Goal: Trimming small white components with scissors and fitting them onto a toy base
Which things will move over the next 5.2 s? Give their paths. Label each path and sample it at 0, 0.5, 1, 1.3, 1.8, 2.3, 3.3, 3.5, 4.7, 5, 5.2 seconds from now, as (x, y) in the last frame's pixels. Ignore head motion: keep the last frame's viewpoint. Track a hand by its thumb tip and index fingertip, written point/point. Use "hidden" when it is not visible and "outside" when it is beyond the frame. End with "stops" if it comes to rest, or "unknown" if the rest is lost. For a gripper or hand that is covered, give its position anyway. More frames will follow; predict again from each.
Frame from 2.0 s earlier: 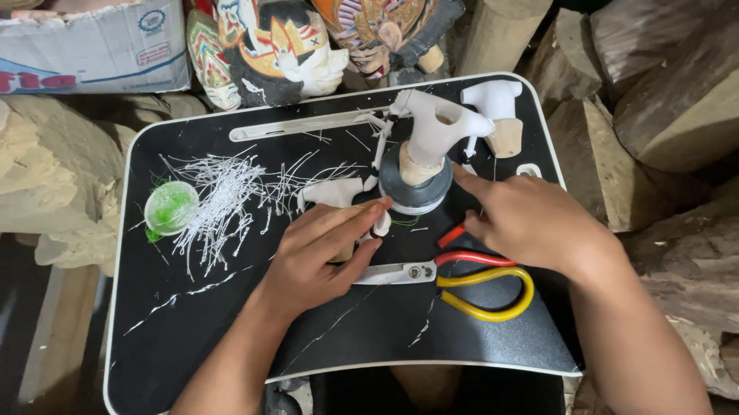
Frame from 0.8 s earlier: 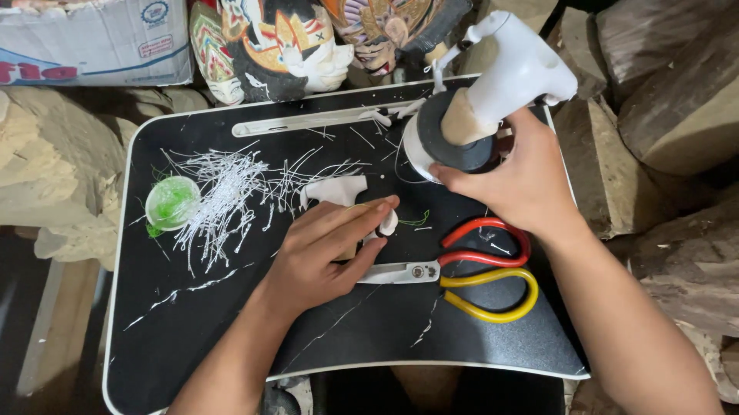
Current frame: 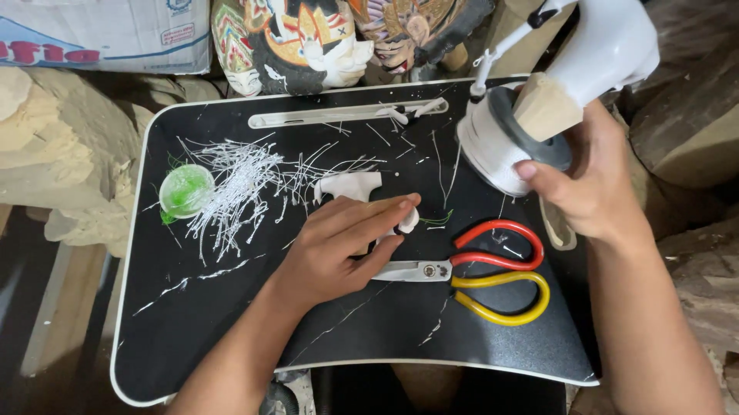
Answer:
white puppet torso mounted on a thread spool: (550, 106) (505, 127) (495, 142) (503, 152) (512, 155) stops
jointed white puppet arm: (408, 220) (408, 221) (408, 221) (408, 220) (407, 220) (407, 221) (404, 219) (398, 216) (388, 211) stops
length of white string: (450, 184) (450, 184) (450, 184) (450, 184) (450, 184) (450, 184) (447, 165) (469, 205) (528, 203) (455, 204) (466, 191)
thin green thread: (436, 219) (436, 218) (436, 218) (437, 219) (435, 219) (433, 220) (432, 218) (426, 210) (417, 197) stops
left hand: (397, 231)/(407, 207) (398, 232)/(406, 204) (398, 231)/(406, 206) (399, 231)/(407, 205) (397, 231)/(405, 204) (397, 232)/(405, 206) (396, 232)/(404, 206) (391, 228)/(399, 199) (380, 216)/(389, 189) stops
right hand: (523, 162)/(532, 100) (479, 178)/(504, 109) (474, 198)/(483, 134) (498, 213)/(487, 141) (506, 220)/(533, 161) (434, 223)/(440, 228) (462, 182)/(458, 180) (479, 165)/(470, 149) (522, 149)/(507, 144) (487, 181)/(485, 173) (473, 197)/(470, 189)

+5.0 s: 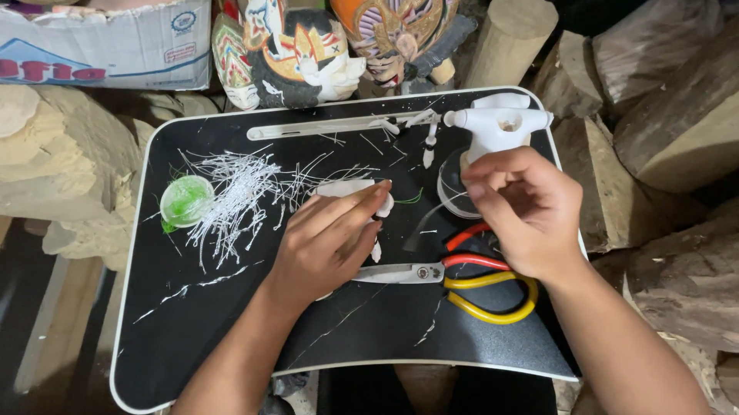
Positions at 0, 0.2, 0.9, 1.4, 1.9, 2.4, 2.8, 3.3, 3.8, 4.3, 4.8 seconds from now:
jointed white puppet arm: (382, 212) (382, 212) (383, 211) (384, 211) (384, 211) (385, 210) (381, 208) (380, 205) (379, 205) (387, 213) (398, 220)
length of white string: (445, 205) (454, 192) (444, 172) (449, 185) (454, 186) (435, 180) (448, 198) (438, 205) (435, 211) (433, 207) (422, 207)
thin green thread: (409, 199) (408, 200) (409, 201) (410, 200) (411, 202) (411, 201) (406, 196) (404, 191) (403, 191) (412, 202) (422, 218)
left hand: (374, 219)/(384, 193) (375, 219)/(383, 193) (376, 220)/(384, 195) (375, 219)/(385, 193) (376, 220)/(386, 195) (377, 220)/(386, 194) (374, 217)/(380, 188) (378, 215)/(384, 182) (377, 214)/(384, 180) (385, 223)/(394, 192) (384, 228)/(401, 210)
right hand: (474, 183)/(472, 176) (461, 199)/(458, 191) (491, 179)/(470, 170) (497, 176)/(481, 164) (514, 190)/(503, 171) (486, 204)/(458, 191) (488, 193)/(467, 196) (455, 253)/(443, 269) (459, 253)/(453, 275) (459, 248)/(451, 272) (463, 212)/(461, 187)

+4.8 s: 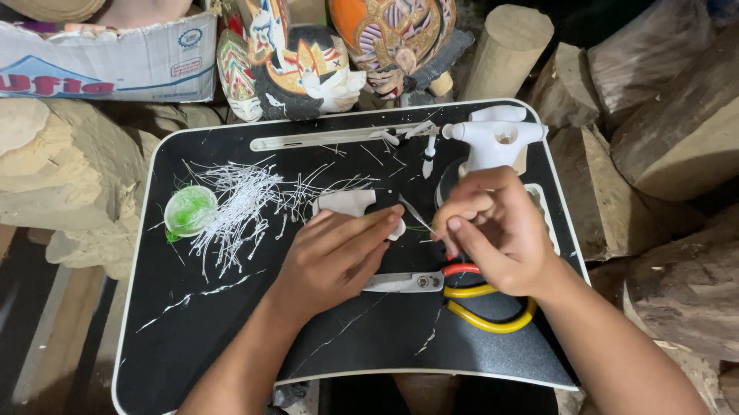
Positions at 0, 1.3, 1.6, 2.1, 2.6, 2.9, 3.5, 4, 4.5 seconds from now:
jointed white puppet arm: (396, 229) (394, 229) (391, 226) (363, 203) (361, 202) (362, 202) (361, 203) (365, 203) (388, 225)
length of white string: (419, 217) (387, 338) (386, 337) (394, 206) (399, 199) (396, 184) (414, 183) (405, 186) (398, 211)
thin green thread: (419, 227) (420, 226) (416, 221) (377, 170) (375, 168) (375, 169) (377, 171) (384, 177) (408, 218)
left hand: (383, 237)/(399, 219) (379, 235)/(394, 218) (378, 234)/(391, 211) (359, 207)/(354, 167) (357, 208)/(350, 167) (359, 209)/(353, 167) (359, 209)/(352, 169) (365, 214)/(361, 172) (385, 236)/(393, 210)
right hand: (459, 222)/(457, 197) (405, 320)/(424, 332) (408, 324)/(415, 326) (410, 218)/(399, 213) (420, 200)/(415, 188) (415, 205)/(409, 197) (434, 205)/(431, 208) (427, 209)/(423, 207) (421, 226)/(414, 191)

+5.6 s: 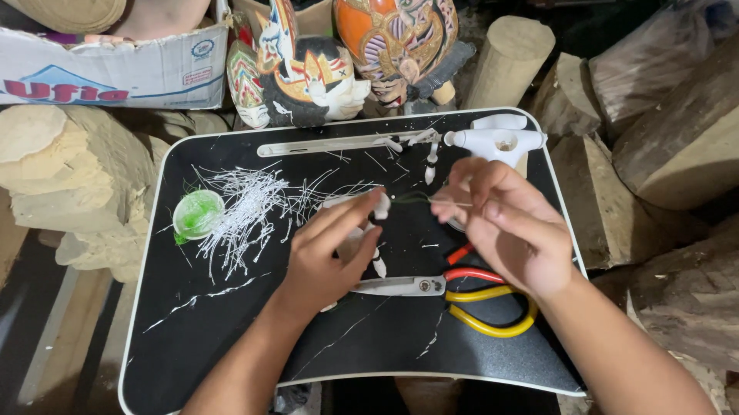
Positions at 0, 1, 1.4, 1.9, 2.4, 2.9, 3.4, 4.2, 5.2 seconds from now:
jointed white puppet arm: (380, 213) (373, 215) (380, 222) (376, 216) (398, 228) (402, 240) (411, 218) (432, 226) (400, 230)
length of white string: (445, 203) (409, 214) (412, 228) (416, 219) (429, 224) (427, 232) (426, 214) (414, 209) (418, 216)
thin green thread: (409, 198) (397, 205) (401, 216) (398, 205) (424, 220) (404, 218) (385, 217) (387, 208) (361, 208)
left hand: (375, 227)/(381, 193) (376, 228)/(371, 190) (380, 234)/(377, 199) (376, 228)/(373, 193) (397, 250)/(392, 209) (388, 239)/(391, 222) (371, 218)/(368, 224) (356, 209)/(359, 214) (344, 206)/(343, 209)
right hand: (491, 210)/(480, 208) (471, 220)/(434, 208) (406, 255)/(400, 210) (416, 215)/(407, 217) (398, 244)/(401, 209) (398, 247)/(403, 240) (416, 230)/(414, 225) (432, 218)/(425, 215) (449, 203)/(420, 183)

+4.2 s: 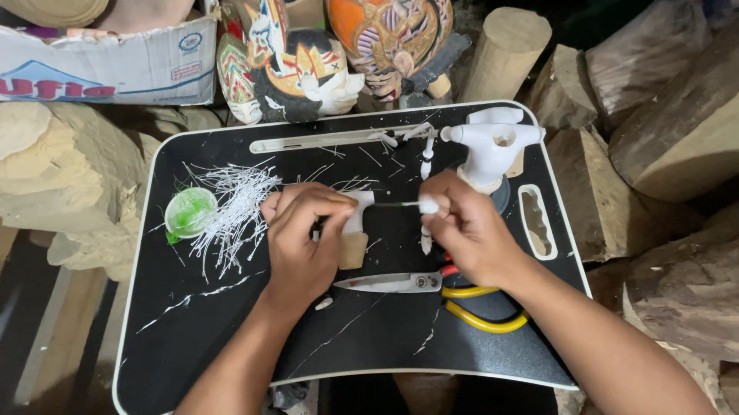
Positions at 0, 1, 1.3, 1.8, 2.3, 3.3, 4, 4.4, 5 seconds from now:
jointed white puppet arm: (427, 221) (394, 226) (388, 226) (392, 239) (395, 237) (400, 235) (396, 240) stops
length of white string: (409, 204) (412, 212) (410, 212) (416, 226) (422, 239) (424, 237) (426, 244) (428, 248) hidden
thin green thread: (381, 204) (354, 204) (368, 207) (384, 225) (388, 222) (391, 213) (391, 217) (390, 219) (386, 227)
left hand: (349, 205)/(352, 210) (337, 202)/(336, 205) (353, 217)/(352, 221) (378, 223)/(375, 226) (378, 224)/(376, 223) (358, 216)/(336, 176) (409, 256)/(405, 231) (383, 231)/(378, 215) (378, 223)/(378, 219)
right hand: (427, 214)/(420, 210) (444, 198)/(414, 178) (433, 206)/(422, 186) (399, 226)/(392, 217) (408, 222)/(398, 213) (409, 209)/(402, 203) (403, 224)/(398, 217) (404, 220)/(400, 216) (394, 230)/(390, 225)

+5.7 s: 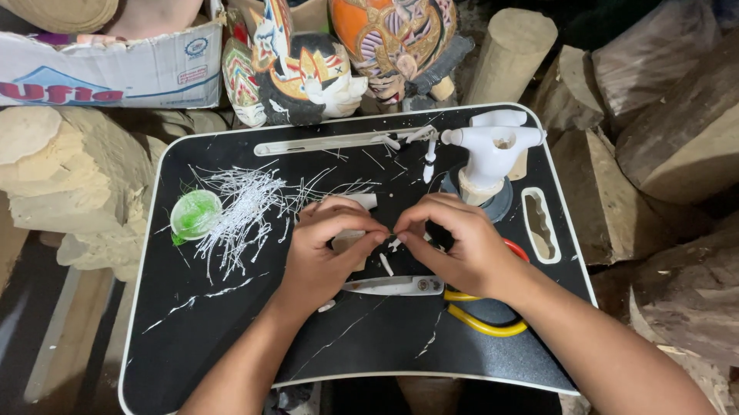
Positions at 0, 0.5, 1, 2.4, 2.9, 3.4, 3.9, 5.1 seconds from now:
length of white string: hidden hidden hidden hidden hidden hidden (423, 230) (423, 245)
thin green thread: (391, 234) (392, 234) (390, 228) hidden hidden hidden (393, 225) (404, 211)
left hand: (386, 231)/(384, 228) (390, 234)/(388, 231) (388, 233)/(385, 215) (389, 232)/(389, 236) (388, 233)/(389, 237) (381, 230)/(383, 237) (375, 222)/(364, 184) (398, 253)/(380, 199)
right hand: (399, 234)/(397, 231) (392, 244)/(392, 228) (398, 230)/(400, 229) (401, 236)/(401, 235) (403, 236)/(403, 235) (393, 233)/(393, 230) (402, 226)/(402, 223) (411, 212)/(410, 207)

